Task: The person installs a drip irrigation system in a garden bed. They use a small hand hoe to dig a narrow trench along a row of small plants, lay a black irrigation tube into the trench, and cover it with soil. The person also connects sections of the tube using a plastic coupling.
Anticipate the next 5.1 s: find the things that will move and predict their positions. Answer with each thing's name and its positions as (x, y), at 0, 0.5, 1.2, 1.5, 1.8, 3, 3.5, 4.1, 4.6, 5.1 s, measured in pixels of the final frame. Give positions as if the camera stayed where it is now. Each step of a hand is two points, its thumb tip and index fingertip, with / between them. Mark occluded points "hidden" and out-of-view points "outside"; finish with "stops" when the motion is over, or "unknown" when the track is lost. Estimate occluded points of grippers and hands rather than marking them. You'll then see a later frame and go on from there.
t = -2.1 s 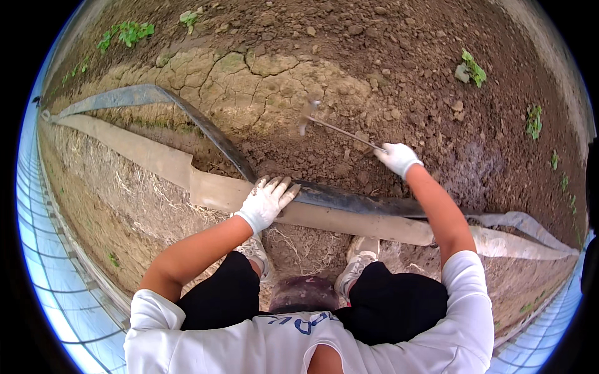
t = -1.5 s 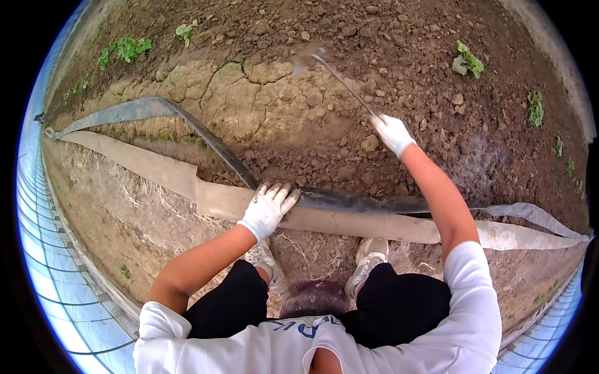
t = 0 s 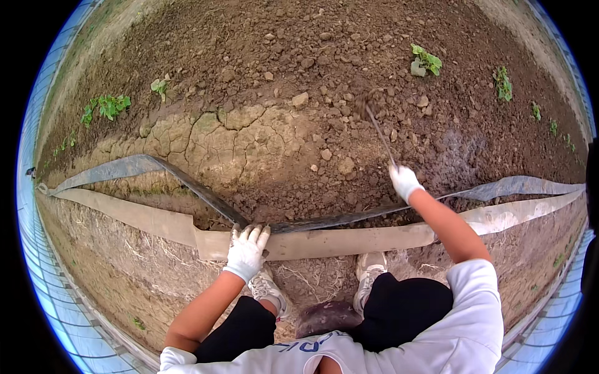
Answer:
small metal hand hoe: (380, 134) (380, 207) (406, 164) (369, 143) (388, 166) (377, 114) (335, 93) (330, 114) (305, 115) (334, 164)
flat black irrigation tube: (267, 228) (269, 232) (268, 233) (273, 231) (272, 231) (265, 228) (233, 237) (224, 229) (227, 222) (227, 222)
left hand: (265, 252)/(266, 227) (266, 250)/(266, 229) (264, 250)/(265, 232) (265, 247)/(264, 231) (264, 249)/(262, 233) (262, 244)/(261, 220) (262, 251)/(259, 230) (260, 260)/(256, 232) (246, 266)/(235, 246) (233, 286)/(222, 271)
right hand: (390, 162)/(396, 169) (398, 232)/(405, 238) (428, 187)/(433, 189) (400, 169)/(404, 171) (415, 181)/(422, 181) (394, 150)/(400, 158) (349, 141)/(355, 148) (338, 148)/(346, 152) (323, 136)/(332, 141) (363, 184)/(371, 186)

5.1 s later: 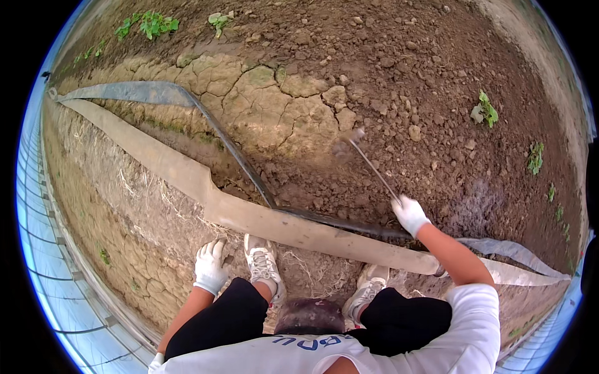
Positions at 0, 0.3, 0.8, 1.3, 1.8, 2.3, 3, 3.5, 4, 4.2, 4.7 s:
small metal hand hoe: (373, 168) (348, 63) (412, 142) (380, 95) (393, 156) (370, 114) (305, 102) (381, 171) (303, 135) (344, 166) (332, 150)
flat black irrigation tube: (279, 208) (279, 208) (279, 208) (279, 208) (279, 208) (275, 196) (225, 213) stops
left hand: (229, 258)/(223, 239) (233, 249)/(224, 228) (230, 245)/(224, 228) (229, 248)/(222, 231) (221, 237)/(210, 216) (279, 201)/(280, 178) (260, 229)/(254, 218) (261, 230)/(258, 223) stops
right hand: (394, 198)/(399, 202) (363, 113)/(366, 123) (419, 176)/(423, 182) (387, 130)/(390, 138) (415, 187)/(419, 191) (386, 148)/(390, 156) (331, 142)/(338, 145) (408, 196)/(416, 197) (327, 162)/(338, 163) (368, 190)/(379, 192) (347, 182)/(357, 187)

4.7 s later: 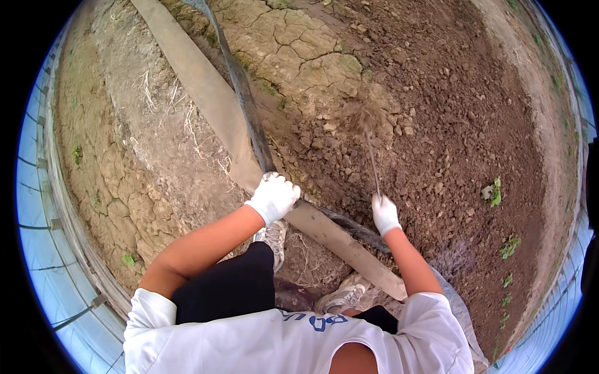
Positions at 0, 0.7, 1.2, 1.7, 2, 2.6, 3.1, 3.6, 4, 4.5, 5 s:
small metal hand hoe: (373, 161) (394, 196) (385, 128) (379, 72) (392, 127) (410, 197) (409, 116) (409, 201) (418, 167) (397, 205) (370, 86)
flat black irrigation tube: (277, 180) (278, 179) (283, 179) (285, 177) (280, 178) (281, 180) (281, 178) (280, 180) (290, 177) (278, 181) (285, 175)
right hand: (374, 194)/(376, 201) (400, 227)/(401, 234) (387, 151)/(387, 160) (388, 107)/(388, 117) (397, 157)/(396, 169) (413, 230)/(413, 238) (403, 153)/(401, 161) (416, 234)/(416, 242) (408, 191)/(402, 205) (402, 239)/(403, 244) (367, 119)/(369, 130)

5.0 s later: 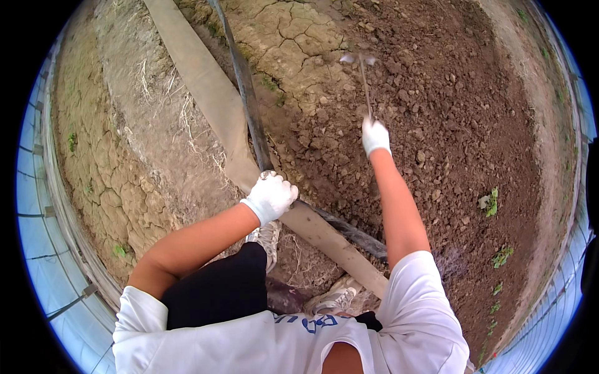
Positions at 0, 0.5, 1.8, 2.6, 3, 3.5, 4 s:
small metal hand hoe: (365, 88) (340, 111) (418, 224) (329, 138) (307, 163) (324, 114) (357, 132)
flat black irrigation tube: (275, 180) (272, 180) (268, 186) (267, 191) (255, 199) (267, 184) (269, 185)
left hand: (281, 205)/(280, 199) (284, 205)/(282, 196) (279, 210)/(279, 199) (278, 209)/(276, 205) (268, 216)/(270, 208) (281, 202)/(279, 199) (282, 203)/(280, 200)
right hand: (361, 121)/(362, 132) (358, 148)/(362, 156) (429, 253)/(432, 253) (338, 174)/(345, 183) (326, 194)/(336, 200) (340, 156)/(346, 157) (366, 168)/(370, 175)

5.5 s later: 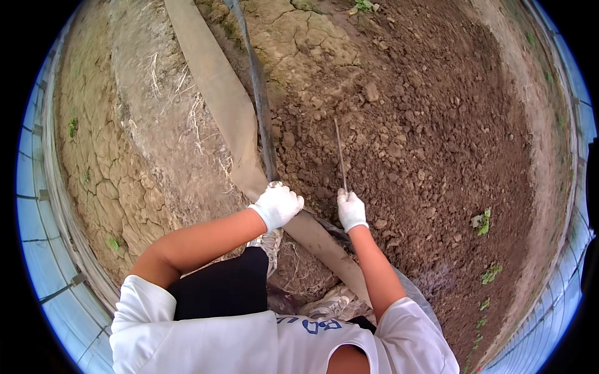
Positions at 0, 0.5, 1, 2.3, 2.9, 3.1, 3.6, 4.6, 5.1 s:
small metal hand hoe: (341, 155) (375, 200) (394, 98) (392, 91) (342, 111) (317, 113) (406, 236) (425, 176) (433, 208)
flat black irrigation tube: (279, 190) (283, 189) (280, 189) (273, 195) (277, 191) (279, 191) (274, 190) (268, 183) (271, 192)
right hand: (342, 184)/(345, 196) (379, 237)/(383, 243) (388, 138)/(384, 151) (381, 118)/(378, 128) (339, 152)/(340, 161) (335, 147)/(341, 154) (402, 269)/(403, 275) (419, 211)/(417, 215) (429, 237)/(428, 239)

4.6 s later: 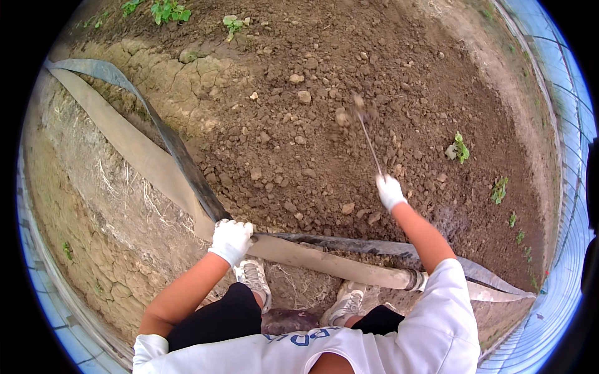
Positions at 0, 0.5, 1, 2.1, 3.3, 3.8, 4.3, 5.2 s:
small metal hand hoe: (369, 142) (396, 166) (404, 221) (323, 127) (142, 9) (106, 39) (80, 81) (141, 130)
flat black irrigation tube: (234, 225) (237, 232) (158, 87) stops
wide tan lay-flat hose: (268, 247) (268, 247) (268, 247) (268, 247) (268, 247) (268, 247) (166, 152) (139, 164)
left hand: (253, 241)/(247, 232) (253, 239)/(251, 233) (256, 276)/(246, 251) (124, 349)/(121, 339) (66, 108)/(73, 96) (106, 135)/(114, 124) (138, 148)/(151, 127) (110, 167)/(115, 154)
right hand: (380, 177)/(383, 182) (407, 195)/(408, 197) (409, 260)/(407, 278) (309, 209)/(297, 250) (142, 24)/(119, 32) (99, 69)/(77, 75) (61, 149)/(51, 141) (144, 152)/(157, 155)

